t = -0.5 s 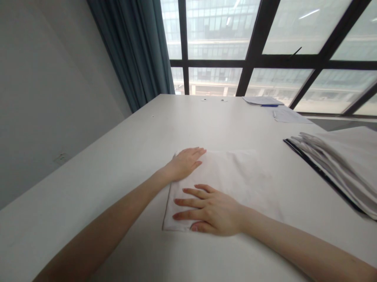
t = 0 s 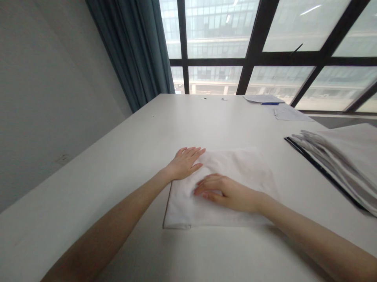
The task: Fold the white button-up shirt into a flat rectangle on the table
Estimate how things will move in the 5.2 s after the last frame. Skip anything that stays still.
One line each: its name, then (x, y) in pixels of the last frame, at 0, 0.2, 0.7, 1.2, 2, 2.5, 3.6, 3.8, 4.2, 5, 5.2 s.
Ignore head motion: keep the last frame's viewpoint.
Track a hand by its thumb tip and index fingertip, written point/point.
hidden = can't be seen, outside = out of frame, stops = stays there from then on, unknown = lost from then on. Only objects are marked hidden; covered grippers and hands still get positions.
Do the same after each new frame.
folded white shirt: (219, 185) (221, 189) (223, 198) (222, 199) (225, 202) (224, 206) (218, 213) (217, 212) (213, 206) (214, 194) (212, 190)
left hand: (201, 164)/(205, 151) (202, 168)/(207, 154) (198, 157)/(201, 155) (195, 154)/(193, 156) (200, 157)/(198, 150) (208, 170)/(205, 162) (209, 168)/(198, 163) (207, 168)/(195, 163) (202, 161)/(191, 161) (189, 149)/(181, 152) (182, 146)/(181, 146)
right hand: (202, 195)/(193, 198) (227, 157)/(219, 153) (231, 159)/(234, 157) (231, 160)/(231, 157) (219, 166)/(222, 163) (216, 171)/(217, 168) (217, 164)/(225, 167) (221, 165)/(229, 166) (226, 159)/(237, 163) (238, 150)/(244, 156) (241, 149)/(237, 147)

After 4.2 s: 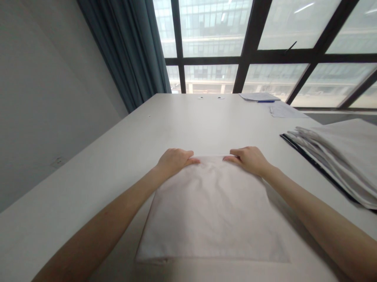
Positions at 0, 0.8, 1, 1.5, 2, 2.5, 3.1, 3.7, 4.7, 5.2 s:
folded white shirt: (211, 205) (212, 193) (211, 190) (212, 190) (213, 190) (211, 186) (210, 175) stops
left hand: (199, 161)/(188, 161) (186, 149)/(178, 153) (179, 146)/(177, 146) (202, 167)/(202, 153) (205, 170)/(202, 152) (200, 186)/(201, 166) (195, 183)/(191, 164) (196, 195)/(202, 176) (193, 206)/(206, 198) (190, 205)/(200, 209)
right hand: (223, 158)/(234, 162) (235, 148)/(242, 154) (238, 148)/(234, 146) (215, 174)/(209, 159) (225, 211)/(210, 188) (224, 208)/(210, 187) (223, 195)/(214, 176) (235, 192)/(222, 182) (236, 213)/(229, 206) (238, 206)/(239, 210)

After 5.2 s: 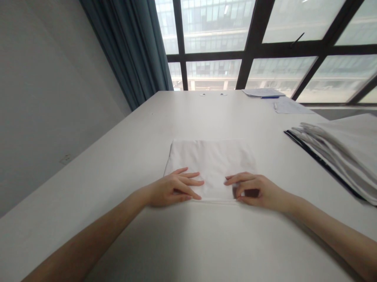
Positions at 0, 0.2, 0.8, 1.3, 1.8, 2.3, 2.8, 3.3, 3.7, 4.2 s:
folded white shirt: (210, 170) (211, 170) (211, 170) (210, 170) (210, 170) (211, 172) (210, 173) (217, 191) stops
left hand: (192, 197)/(201, 201) (192, 196)/(201, 201) (191, 202)/(202, 201) (191, 203)/(202, 201) (191, 196)/(201, 198) (194, 197)/(200, 197) (194, 203)/(207, 192) (205, 215)/(218, 201) (201, 227)/(214, 193) (212, 205)/(217, 179)
right hand: (239, 199)/(240, 203) (239, 199)/(239, 203) (238, 202)/(233, 199) (238, 207)/(226, 190) (243, 199)/(243, 203) (237, 203)/(236, 204) (235, 195)/(225, 191) (232, 193)/(216, 184) (243, 174)/(236, 158) (246, 171)/(240, 156)

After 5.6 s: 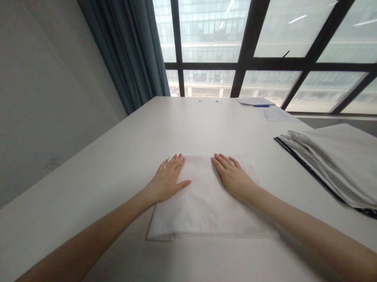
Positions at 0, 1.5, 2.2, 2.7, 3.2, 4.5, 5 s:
folded white shirt: (209, 195) (209, 198) (211, 203) (216, 207) (216, 207) (216, 208) (217, 212)
right hand: (222, 172)/(211, 160) (241, 165)/(241, 152) (243, 160)/(244, 148) (246, 157)/(246, 149) (245, 159)/(245, 152) (246, 159)/(246, 151) (244, 160)/(242, 159)

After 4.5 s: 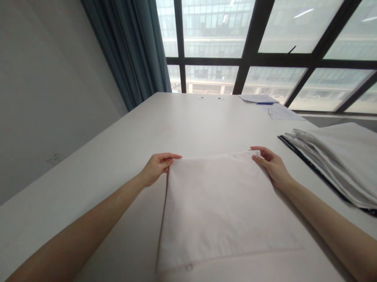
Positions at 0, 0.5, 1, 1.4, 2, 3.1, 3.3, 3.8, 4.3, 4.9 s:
folded white shirt: (221, 205) (221, 209) (220, 210) (219, 211) (220, 211) (200, 173) (192, 181) (196, 188) (200, 190) (199, 190)
left hand: (178, 162)/(181, 158) (180, 160)/(182, 156) (177, 159)/(181, 158) (191, 180)/(198, 164) (193, 187)/(200, 170) (211, 159)/(210, 146) (203, 166)/(209, 154) (207, 199)/(211, 174) (229, 240)/(245, 213) (235, 272)/(256, 232)
right hand: (252, 157)/(251, 149) (249, 157)/(247, 156) (249, 158)/(248, 157) (235, 171)/(226, 160) (231, 176)/(226, 160) (222, 195)/(224, 173) (223, 213)/(217, 193) (229, 177)/(220, 176) (229, 172)/(219, 164) (219, 160)/(213, 148)

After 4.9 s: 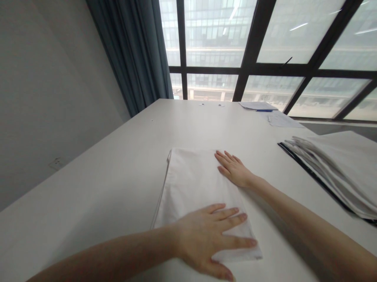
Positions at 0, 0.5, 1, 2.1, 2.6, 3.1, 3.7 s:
left hand: outside/(257, 244) (234, 240)/(248, 239) (222, 230)/(228, 196) (193, 177)/(195, 162) (186, 167)/(184, 155) (181, 162)/(177, 146) (178, 155)/(176, 150)
right hand: (219, 167)/(214, 155) (219, 155)/(215, 147) (220, 156)/(213, 153) (218, 158)/(212, 153) (222, 153)/(220, 147) (218, 155)/(217, 148) (220, 151)/(217, 148)

